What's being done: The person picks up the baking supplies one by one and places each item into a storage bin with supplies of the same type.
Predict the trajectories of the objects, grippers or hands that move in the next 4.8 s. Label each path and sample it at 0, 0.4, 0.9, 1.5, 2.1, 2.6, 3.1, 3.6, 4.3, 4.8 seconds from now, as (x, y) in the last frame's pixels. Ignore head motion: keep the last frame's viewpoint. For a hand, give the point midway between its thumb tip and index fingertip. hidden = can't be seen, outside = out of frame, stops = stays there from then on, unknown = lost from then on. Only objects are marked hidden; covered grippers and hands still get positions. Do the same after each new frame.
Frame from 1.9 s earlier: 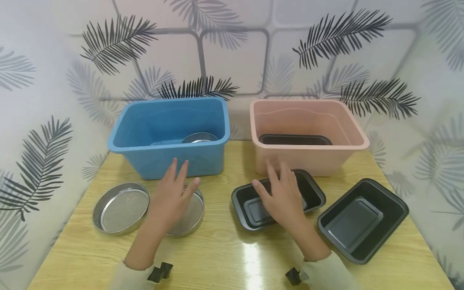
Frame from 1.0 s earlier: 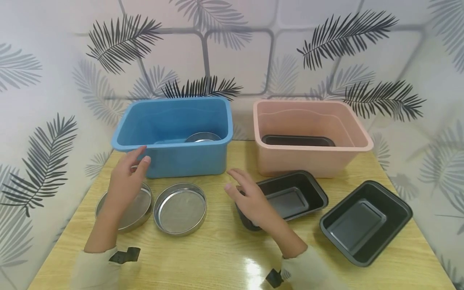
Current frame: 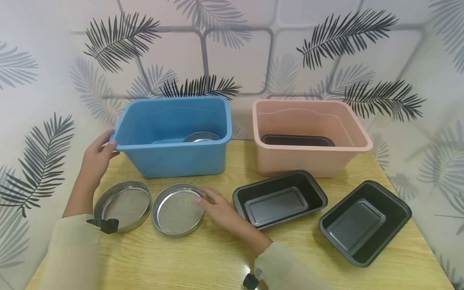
round metal sieve: (178, 209) (178, 210) (174, 210) (175, 209) (182, 194) (184, 177) (196, 146) (196, 126) (196, 112) (181, 121)
right hand: (202, 189) (198, 191) (197, 191) (198, 192) (207, 181) (213, 165) (223, 139) (221, 118) (216, 106) (200, 113)

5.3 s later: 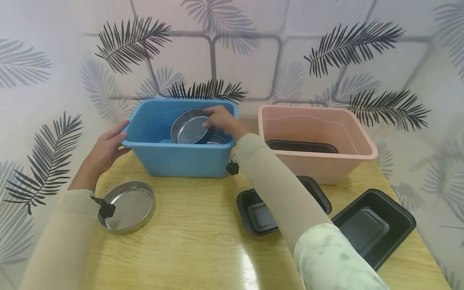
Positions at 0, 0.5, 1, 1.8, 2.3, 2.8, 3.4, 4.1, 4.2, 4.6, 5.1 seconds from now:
round metal sieve: (127, 207) (127, 207) (127, 207) (127, 207) (127, 207) (127, 207) (127, 208) (128, 207) (129, 208) (132, 212) (140, 210)
right hand: (207, 121) (207, 124) (206, 123) (191, 118) (172, 132) (158, 169) (156, 187) (156, 189) (157, 189) (158, 187) (160, 180)

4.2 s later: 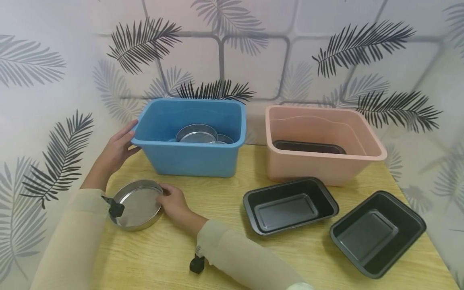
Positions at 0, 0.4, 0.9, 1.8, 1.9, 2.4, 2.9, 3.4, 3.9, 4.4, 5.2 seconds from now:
round metal sieve: (136, 205) (140, 210) (148, 208) (145, 214) (144, 214) (150, 205) (162, 196) (169, 174) (180, 141) (192, 118) (193, 119)
right hand: (164, 187) (165, 185) (168, 178) (166, 189) (165, 188) (173, 181) (185, 173) (194, 154) (207, 124) (216, 106) (211, 106)

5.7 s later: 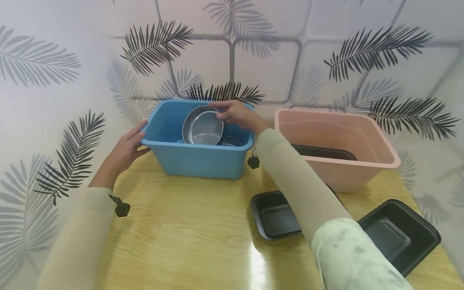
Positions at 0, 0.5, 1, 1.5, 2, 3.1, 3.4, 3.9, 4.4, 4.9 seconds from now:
black loaf pan: (278, 214) (278, 214) (278, 214) (278, 214) (278, 214) (278, 214) (278, 214) (278, 214) (278, 214) (310, 212)
right hand: (216, 114) (214, 117) (215, 115) (220, 111) (230, 108) (303, 112) (330, 118) (373, 129) (380, 146) (378, 148)

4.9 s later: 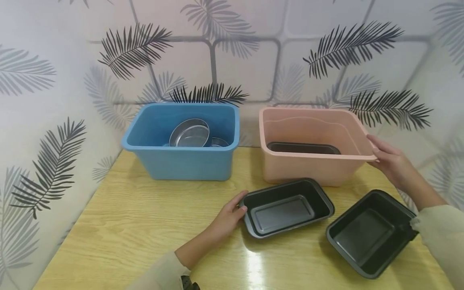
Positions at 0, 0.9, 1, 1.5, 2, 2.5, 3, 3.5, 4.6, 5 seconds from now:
black loaf pan: (287, 208) (289, 208) (288, 208) (286, 201) (293, 190) (304, 165) (310, 144) (314, 126) (312, 138) (311, 139)
left hand: (246, 194) (250, 198) (250, 197) (245, 190) (247, 175) (255, 151) (262, 132) (270, 116) (288, 126) (286, 129)

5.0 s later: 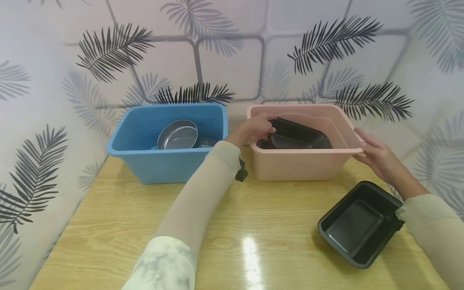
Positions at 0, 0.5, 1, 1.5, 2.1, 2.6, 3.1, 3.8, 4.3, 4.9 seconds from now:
black loaf pan: (362, 224) (362, 224) (362, 224) (362, 224) (362, 224) (362, 224) (362, 223) (363, 223) (357, 219) (344, 215)
left hand: (274, 126) (274, 125) (278, 120) (288, 128) (300, 174) (319, 201) (322, 214) (323, 219) (318, 211) (303, 204)

